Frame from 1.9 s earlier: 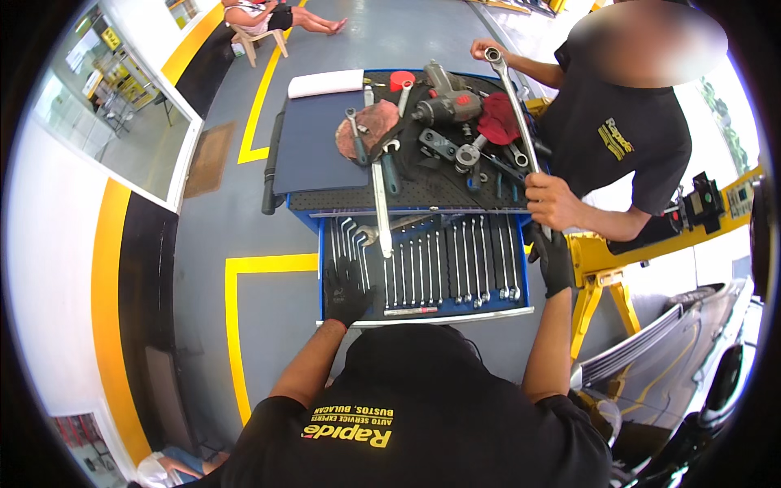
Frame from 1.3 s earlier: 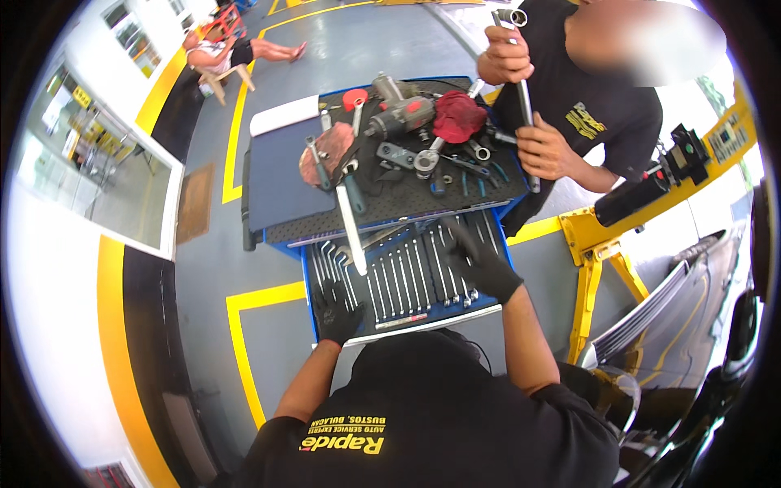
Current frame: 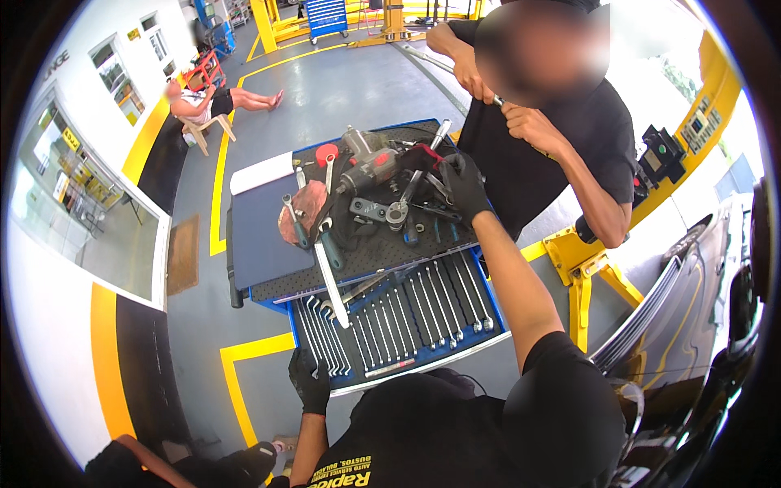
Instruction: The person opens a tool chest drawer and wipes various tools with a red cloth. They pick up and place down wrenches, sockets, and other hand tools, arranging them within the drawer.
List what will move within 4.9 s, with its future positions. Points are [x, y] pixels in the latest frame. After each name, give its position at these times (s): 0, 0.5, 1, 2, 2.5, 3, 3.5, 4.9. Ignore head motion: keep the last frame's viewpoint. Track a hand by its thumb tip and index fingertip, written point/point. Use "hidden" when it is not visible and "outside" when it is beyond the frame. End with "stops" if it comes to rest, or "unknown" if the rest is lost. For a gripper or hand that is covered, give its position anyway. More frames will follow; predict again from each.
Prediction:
red and black cloth: [430, 155] [405, 283] [445, 302] [417, 282] [460, 306] [452, 307] [459, 310] [416, 311]
left hand: [322, 363]/[303, 351] [415, 294]/[417, 277] [392, 286]/[418, 286] [447, 334]/[426, 294] [409, 352]/[395, 342] [400, 354]/[389, 341] [400, 355]/[393, 344] [373, 286]/[367, 278]
right hand: [443, 165]/[445, 167] [418, 331]/[406, 296] [413, 322]/[410, 282] [406, 303]/[409, 278] [457, 307]/[457, 290] [454, 312]/[452, 292] [461, 318]/[463, 297] [416, 275]/[389, 278]

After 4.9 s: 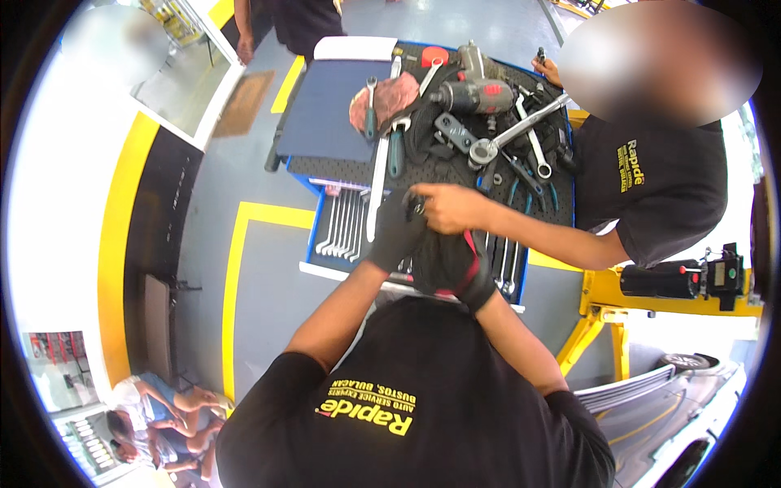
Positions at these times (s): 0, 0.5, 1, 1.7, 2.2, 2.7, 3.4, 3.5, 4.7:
red and black cloth: [447, 259] [453, 241] [449, 256] [453, 251] [456, 246] [442, 254] [448, 251] [448, 249] [455, 261]
left hand: [418, 210]/[416, 199] [427, 217]/[421, 212] [440, 265]/[440, 239] [429, 268]/[428, 243] [446, 269]/[448, 246] [437, 244]/[440, 232] [437, 259]/[443, 238] [436, 260]/[444, 241] [442, 259]/[445, 246]
right hand: [467, 223]/[439, 211] [476, 216]/[446, 204] [449, 242]/[436, 225] [453, 234]/[439, 224] [457, 238]/[442, 223] [443, 238]/[440, 224] [455, 257]/[457, 233] [455, 255]/[456, 232] [451, 242]/[446, 233]

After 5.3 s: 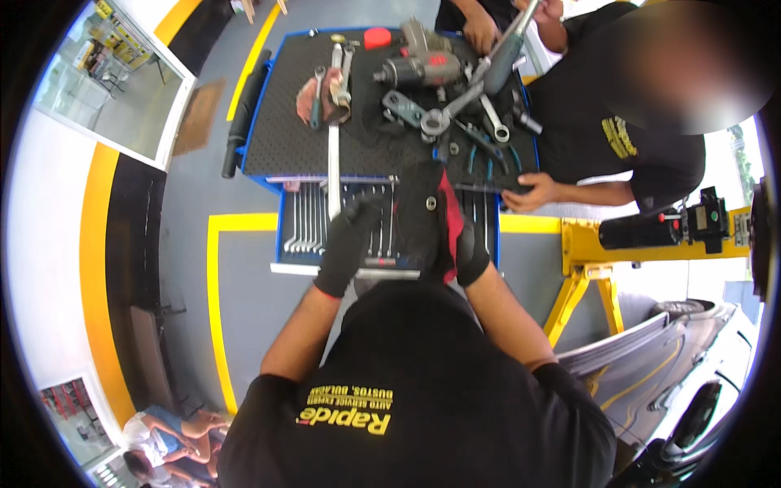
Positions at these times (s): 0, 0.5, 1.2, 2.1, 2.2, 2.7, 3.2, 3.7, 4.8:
red and black cloth: [437, 222] [423, 243] [438, 237] [555, 199] [585, 185] [530, 203] [483, 201] [449, 232] [433, 184]
large ratchet with teal handle: [515, 37] [515, 37] [515, 37] [515, 37] [515, 37] [553, 142] [461, 140] [389, 116] [423, 128]
small metal socket: [431, 203] hidden hidden hidden hidden hidden [381, 142] stops
left hand: [381, 215]/[383, 201] [404, 232]/[402, 215] [402, 209]/[398, 189] [380, 148]/[382, 134] [382, 142]/[388, 128] [520, 118]/[520, 85] [460, 71]/[477, 96] [354, 49]/[374, 63] [404, 83]/[423, 86]
right hand: [445, 203]/[421, 191] [416, 226]/[411, 198] [444, 224]/[446, 201] [584, 199]/[564, 171] [614, 194]/[599, 158] [558, 181]/[536, 148] [479, 223]/[492, 182] [458, 228]/[457, 190] [430, 161]/[441, 137]

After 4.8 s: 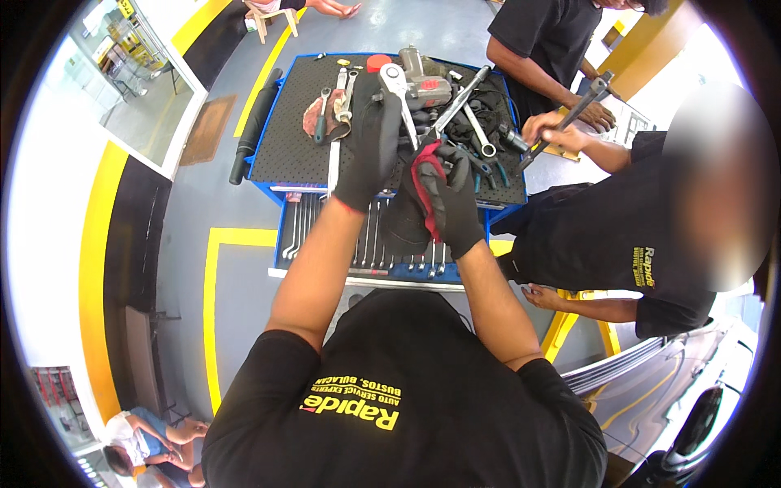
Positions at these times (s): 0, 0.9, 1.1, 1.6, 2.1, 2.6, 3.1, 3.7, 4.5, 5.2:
red and black cloth: [421, 193] [467, 157] [482, 137] [454, 118] [450, 138] [447, 115] [468, 134] [467, 153] [461, 211] [472, 284]
large ratchet with teal handle: [415, 144] [485, 128] [480, 144] [451, 153] [425, 158] [433, 167] [427, 174] [407, 172] [460, 209] [517, 199]
left hand: [398, 101]/[414, 105] [464, 183]/[454, 175] [460, 192]/[449, 155] [440, 195]/[432, 177] [422, 191]/[414, 169] [439, 203]/[422, 190] [424, 211]/[407, 191] [397, 227]/[399, 200] [436, 260]/[440, 232] [485, 233]/[505, 214]
right hand: [419, 170]/[430, 151] [499, 135]/[484, 122] [509, 129]/[488, 117] [462, 104]/[461, 103] [490, 125]/[470, 106] [465, 97]/[477, 93] [461, 102]/[461, 96] [446, 97]/[448, 83] [460, 203]/[461, 188] [484, 270]/[493, 257]

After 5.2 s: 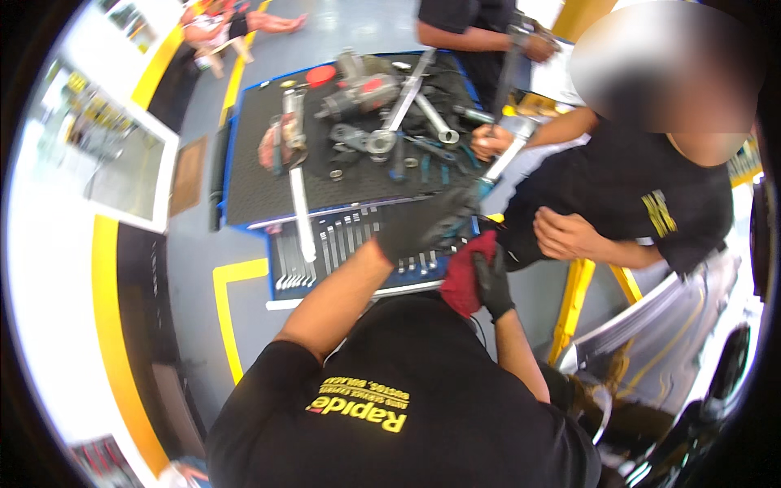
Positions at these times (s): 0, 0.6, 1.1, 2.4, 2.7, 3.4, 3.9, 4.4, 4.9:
red and black cloth: [467, 273] [470, 276] [465, 283] [443, 144] [479, 146] [482, 296] [479, 269] [490, 245] [496, 237]
large ratchet with teal handle: [486, 183] [502, 203] [593, 153] hidden hidden hidden hidden hidden hidden
silver combination wrench: [432, 116] [432, 116] [432, 116] [426, 105] [425, 135] [420, 226] [461, 235] [497, 244] [499, 231]
left hand: [460, 226]/[477, 201] [480, 245]/[496, 213] [443, 270]/[446, 247] [333, 310]/[317, 292] [335, 306]/[322, 292] [431, 228]/[433, 237] [480, 279]/[473, 251] [474, 288]/[471, 284] [493, 285]/[488, 280]
right hand: [476, 257]/[484, 241] [461, 223]/[465, 197] [474, 250]/[478, 238] [434, 131]/[444, 119] [464, 135]/[479, 128] [500, 276]/[482, 266] [495, 250]/[477, 243] [507, 234]/[483, 228] [513, 218]/[492, 216]

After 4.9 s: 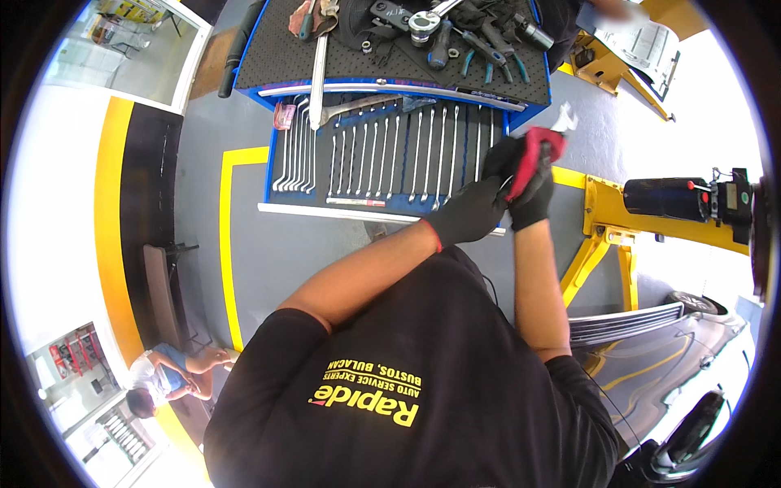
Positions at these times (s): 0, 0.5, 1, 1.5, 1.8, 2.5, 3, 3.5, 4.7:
red and black cloth: [527, 161] [425, 212] [424, 227] [468, 205] [462, 200] [517, 241] [464, 209] [410, 219] [458, 240]
silver combination wrench: [533, 152] [411, 160] [396, 161] [473, 154] [471, 148] [468, 158] [465, 159] [416, 159] [409, 165]
left hand: [512, 205]/[507, 201] [408, 139]/[418, 145] [379, 127]/[395, 142] [398, 182]/[394, 153] [399, 187]/[394, 157] [398, 189]/[395, 156] [392, 188]/[393, 157] [391, 187]/[393, 155] [416, 201]/[402, 197]
right hand: [552, 147]/[529, 138] [426, 204]/[433, 206] [422, 209]/[435, 212] [470, 197]/[485, 188] [465, 191]/[481, 169] [512, 218]/[518, 203] [465, 192]/[477, 170] [408, 207]/[419, 176] [461, 221]/[474, 207]

